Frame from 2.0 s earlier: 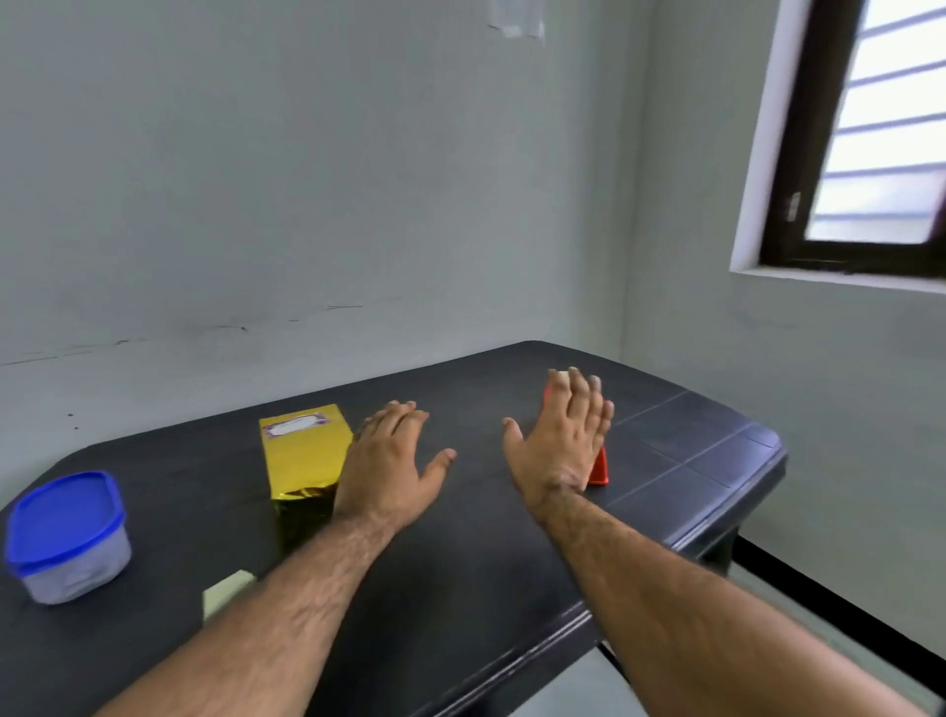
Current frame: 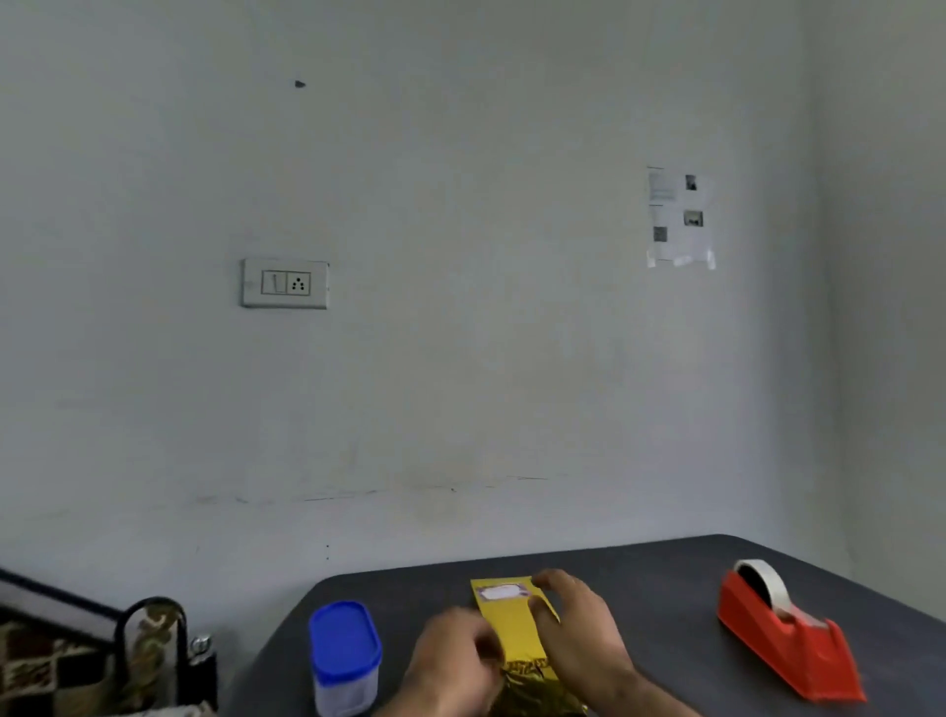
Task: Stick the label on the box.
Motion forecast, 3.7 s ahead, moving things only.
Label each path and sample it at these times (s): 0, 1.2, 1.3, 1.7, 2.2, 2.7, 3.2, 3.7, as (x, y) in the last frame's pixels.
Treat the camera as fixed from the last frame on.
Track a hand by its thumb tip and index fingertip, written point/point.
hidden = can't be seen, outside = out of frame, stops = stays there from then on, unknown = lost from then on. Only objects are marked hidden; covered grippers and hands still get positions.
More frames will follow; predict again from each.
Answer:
small pale yellow paper piece: hidden hidden hidden hidden hidden outside outside (870, 614)
left hand: (490, 647)/(499, 638) (507, 274)/(515, 262) (514, 253)/(521, 240) (590, 250)/(590, 247) (919, 372)/(928, 369) outside (945, 545)/outside (851, 525)/(849, 526)
right hand: (531, 594)/(531, 575) (522, 278)/(511, 272) (521, 249)/(516, 250) (599, 256)/(589, 239) (931, 368)/(936, 365) outside outside (882, 568)/(875, 572)

